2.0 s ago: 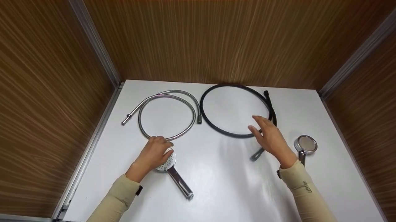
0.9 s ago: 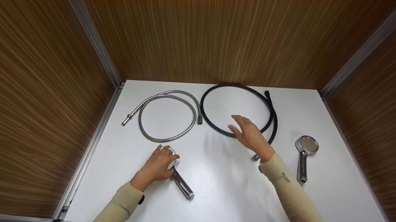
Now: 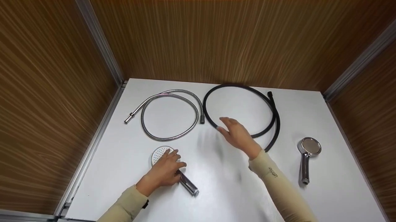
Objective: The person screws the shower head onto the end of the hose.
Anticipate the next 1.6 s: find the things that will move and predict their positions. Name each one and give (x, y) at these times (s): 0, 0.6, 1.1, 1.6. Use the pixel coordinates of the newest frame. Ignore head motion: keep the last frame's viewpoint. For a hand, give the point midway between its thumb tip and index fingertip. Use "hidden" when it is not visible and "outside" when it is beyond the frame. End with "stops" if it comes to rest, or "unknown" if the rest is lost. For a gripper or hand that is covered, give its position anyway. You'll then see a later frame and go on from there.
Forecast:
left hand: (185, 168) (187, 172) (187, 174) (189, 175)
right hand: (222, 122) (217, 122) (212, 121) (210, 120)

